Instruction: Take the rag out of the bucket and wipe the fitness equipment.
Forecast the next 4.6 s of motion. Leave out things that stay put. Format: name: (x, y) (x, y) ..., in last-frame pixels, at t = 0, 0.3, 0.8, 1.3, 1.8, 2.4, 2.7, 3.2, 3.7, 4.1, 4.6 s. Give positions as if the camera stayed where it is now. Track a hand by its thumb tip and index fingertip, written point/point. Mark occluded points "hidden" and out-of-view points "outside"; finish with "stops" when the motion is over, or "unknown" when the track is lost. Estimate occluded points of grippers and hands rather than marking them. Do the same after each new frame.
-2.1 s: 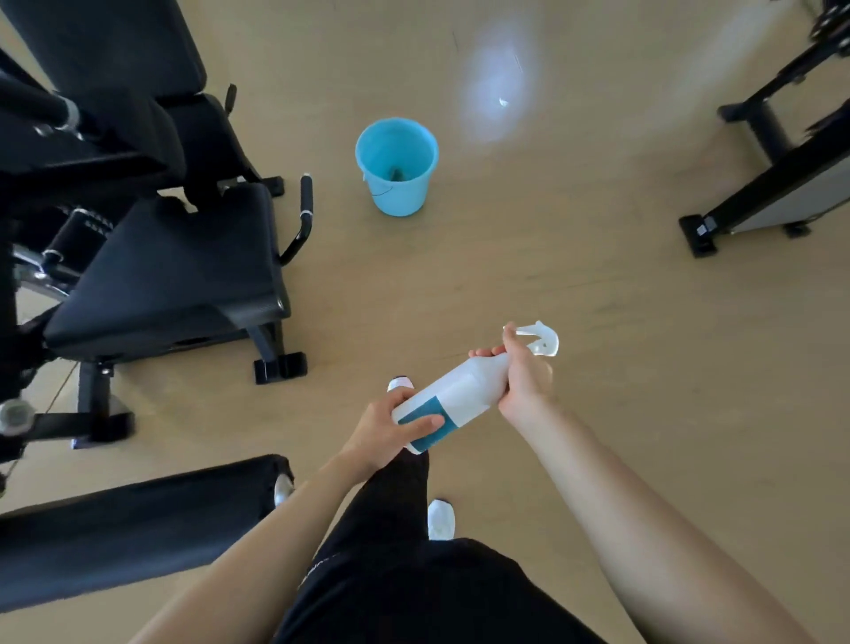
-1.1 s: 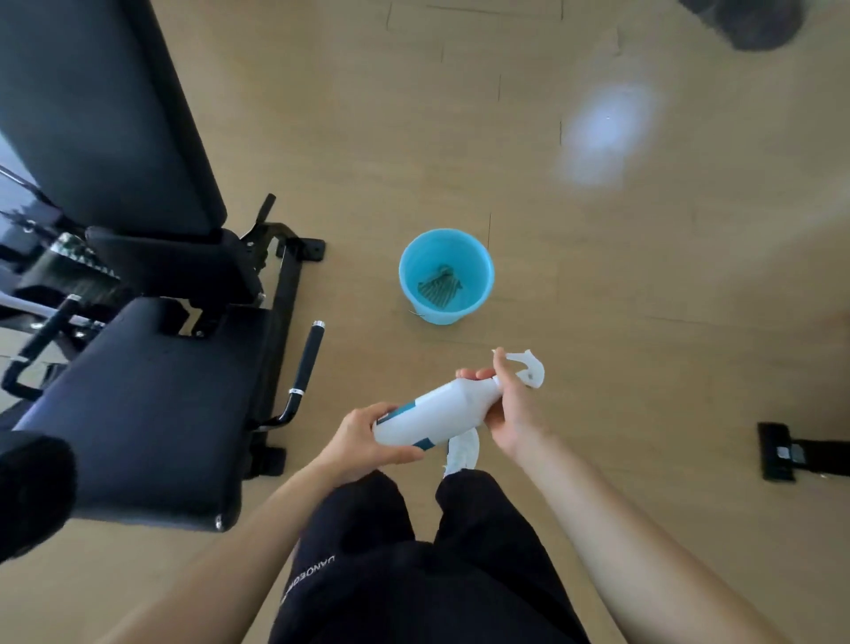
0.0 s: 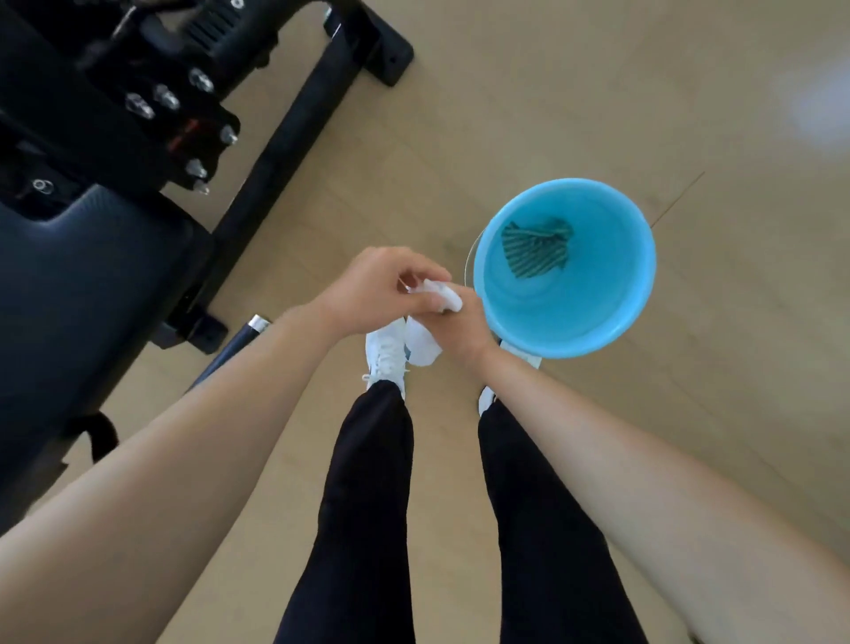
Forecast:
white spray bottle: (425, 325) (425, 296) (435, 243) stops
green striped rag: (535, 247) (535, 247) (535, 247) (537, 248) (546, 278) (503, 460) outside (147, 607) (152, 436) (187, 418) (243, 353)
left hand: (443, 301)/(448, 283) (418, 281)/(415, 283) (432, 246)/(427, 250) (454, 245)/(442, 248) (511, 277)/(509, 252) (427, 460)/(461, 467) outside (103, 637)/(115, 641) (171, 482)/(171, 497) (163, 462)/(182, 433) (228, 372)/(236, 357)
right hand: (412, 305)/(417, 311) (422, 304)/(436, 276) (519, 270)/(530, 252) (533, 266)/(535, 255) (552, 304)/(558, 292) (588, 490)/(534, 422) outside (158, 562)/(134, 571) (126, 388)/(110, 383) (169, 452)/(160, 433) (267, 347)/(246, 329)

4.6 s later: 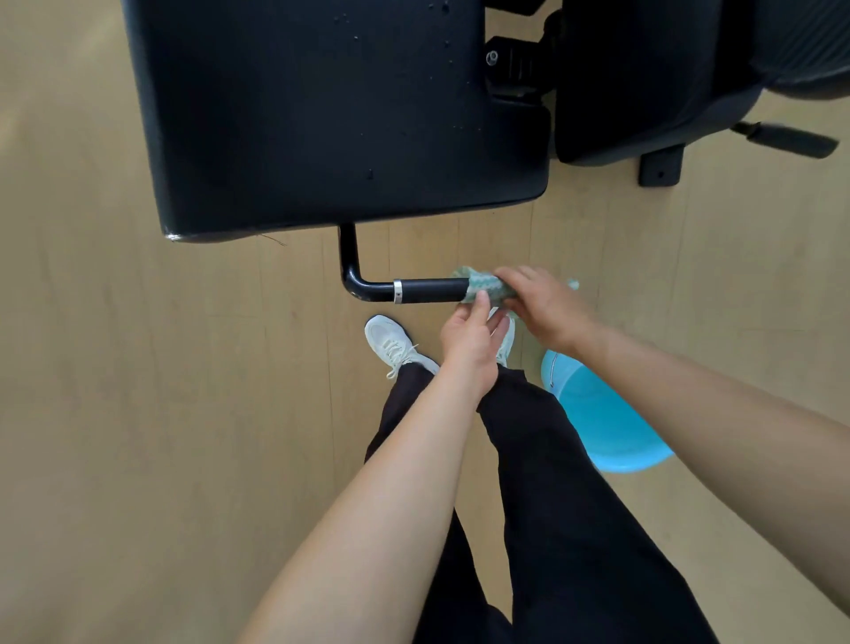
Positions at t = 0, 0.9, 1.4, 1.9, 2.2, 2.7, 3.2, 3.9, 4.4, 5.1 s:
green striped rag: (487, 285) (447, 288) (450, 286) (505, 284) (483, 281) (518, 288) (403, 283) (415, 308) outside outside
left hand: (487, 295)/(495, 291) (360, 278)/(368, 293) (363, 277)/(375, 288) (364, 277)/(375, 293) (362, 277)/(376, 291) (365, 277)/(375, 290) (365, 277)/(377, 290) (370, 296)/(373, 303) outside outside
right hand: (505, 299)/(497, 271) (422, 309)/(452, 288) (389, 268)/(409, 288) (497, 273)/(503, 293) (435, 276)/(438, 287) (487, 266)/(516, 259) (406, 273)/(401, 285) (413, 303)/(416, 302) (545, 73)/outside outside

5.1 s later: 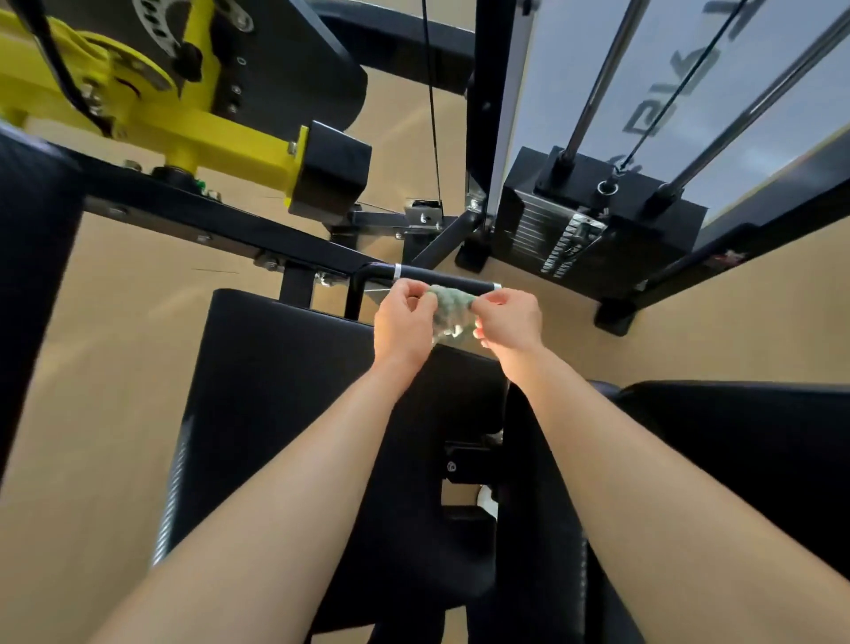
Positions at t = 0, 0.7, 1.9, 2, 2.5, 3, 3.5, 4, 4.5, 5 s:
green striped rag: (452, 312) (439, 283) (386, 275) (403, 277) (461, 285) (434, 283) (429, 282) (472, 291) (424, 375) outside
left hand: (429, 293)/(432, 293) (430, 284)/(427, 265) (381, 259)/(387, 266) (395, 261)/(399, 265) (474, 277)/(474, 285) (431, 275)/(435, 281) (429, 278)/(428, 283) (471, 295)/(476, 297) (417, 383)/(414, 377) outside
right hand: (478, 303)/(472, 303) (439, 298)/(437, 283) (393, 265)/(382, 264) (403, 267)/(394, 265) (478, 283)/(466, 283) (450, 282)/(444, 273) (449, 287)/(438, 269) (492, 295)/(488, 281) (440, 401)/(452, 400) outside

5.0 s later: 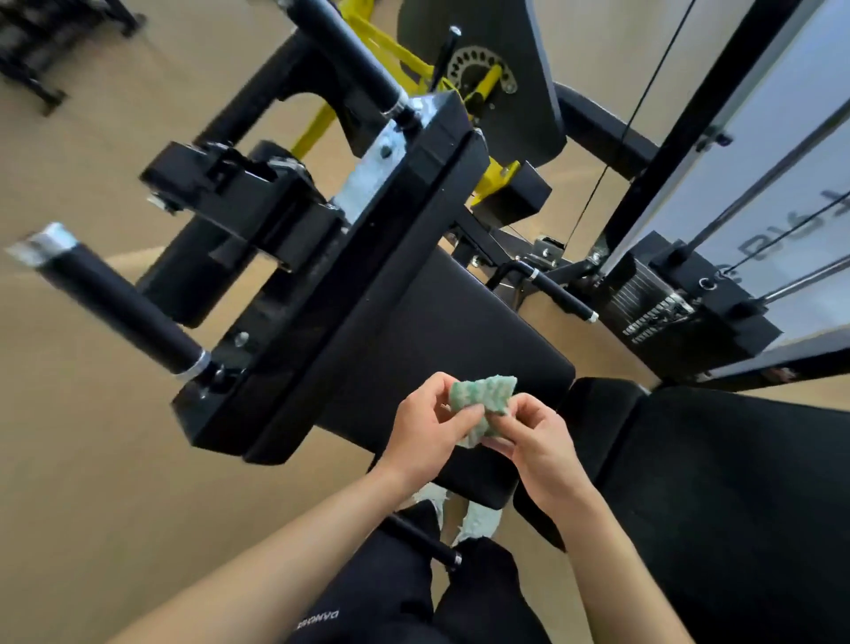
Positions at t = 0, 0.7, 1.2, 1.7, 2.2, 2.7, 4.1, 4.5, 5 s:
green striped rag: (481, 402) (131, 381) (157, 324) (86, 282) (146, 333) (153, 342) (92, 274) (170, 308) (171, 307)
left hand: (480, 407)/(469, 409) (112, 414)/(93, 410) (129, 346)/(126, 311) (48, 266)/(74, 239) (124, 329)/(156, 319) (135, 332)/(152, 312) (29, 220)/(42, 206) (53, 236)/(38, 219) (78, 235)/(73, 233)
right hand: (486, 415)/(497, 416) (195, 383)/(183, 327) (183, 333)/(175, 309) (83, 258)/(71, 191) (162, 329)/(133, 323) (157, 323)/(141, 328) (47, 264)/(37, 254) (132, 328)/(157, 315) (141, 326)/(164, 324)

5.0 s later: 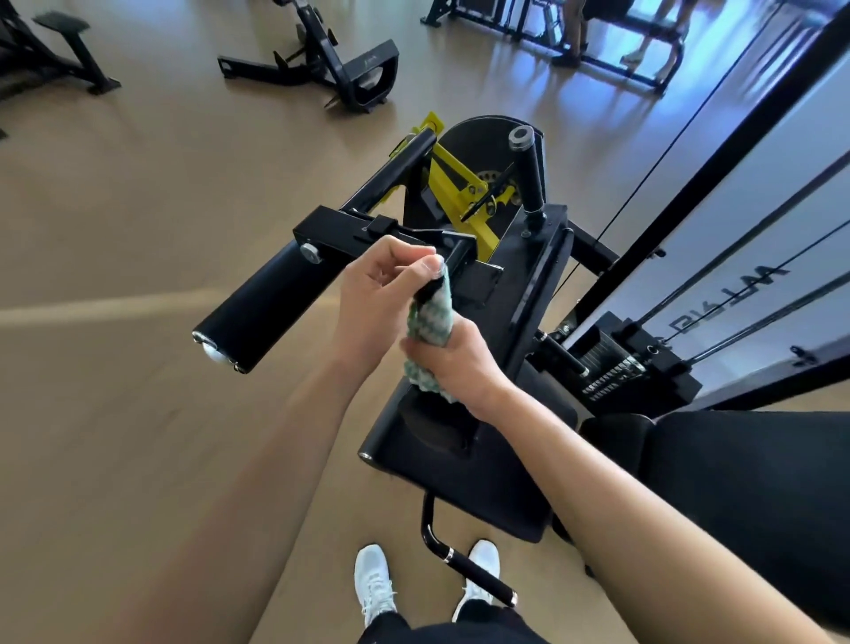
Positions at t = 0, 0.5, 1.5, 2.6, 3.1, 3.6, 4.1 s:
green striped rag: (430, 325) (427, 293) (526, 145) (534, 154) (539, 186) (515, 209) (534, 186)
left hand: (429, 266)/(431, 264) (428, 265)/(429, 274) (520, 118)/(505, 137) (514, 121)/(515, 135) (536, 170)/(517, 183) (500, 186)/(487, 187) (512, 167)/(531, 166)
right hand: (405, 339)/(414, 340) (404, 312)/(405, 282) (549, 134)/(521, 138) (530, 140)/(509, 142) (521, 190)/(541, 163) (544, 217)/(552, 196) (538, 175)/(534, 170)

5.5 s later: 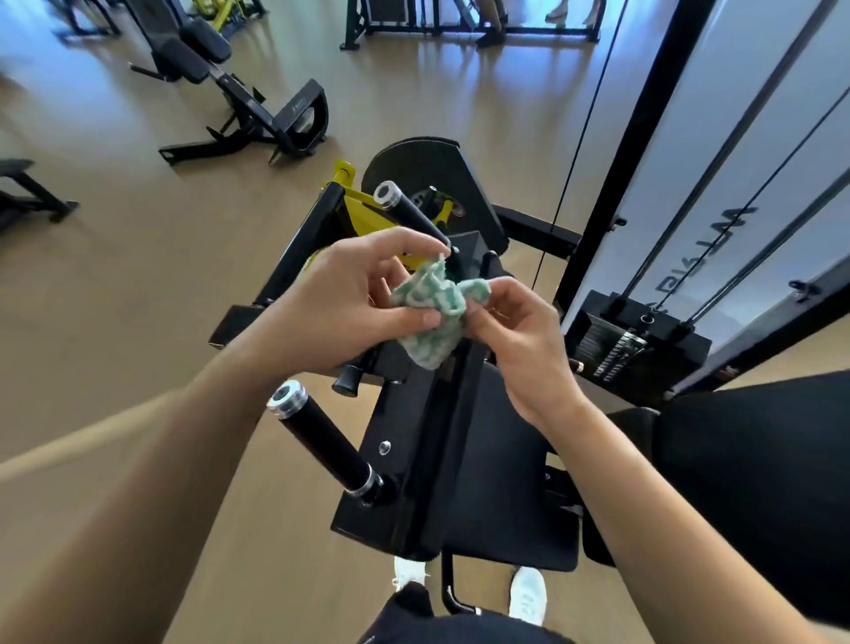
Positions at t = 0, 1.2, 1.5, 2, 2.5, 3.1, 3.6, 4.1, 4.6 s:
green striped rag: (436, 309) (487, 478) (450, 524) (431, 506) (439, 431) (448, 402) (440, 442) (456, 378) (433, 463)
left hand: (434, 321)/(446, 262) (477, 542)/(471, 528) (436, 537)/(424, 538) (401, 500)/(394, 503) (437, 484)/(442, 448) (443, 492)/(440, 450) (409, 423)/(403, 394) (319, 399)/(289, 414) (322, 395)/(317, 418)
right hand: (461, 304)/(464, 300) (492, 410)/(493, 397) (441, 438)/(445, 426) (407, 492)/(468, 432) (437, 405)/(451, 398) (457, 353)/(452, 368) (438, 408)/(437, 416) (459, 343)/(455, 356) (433, 420)/(422, 439)

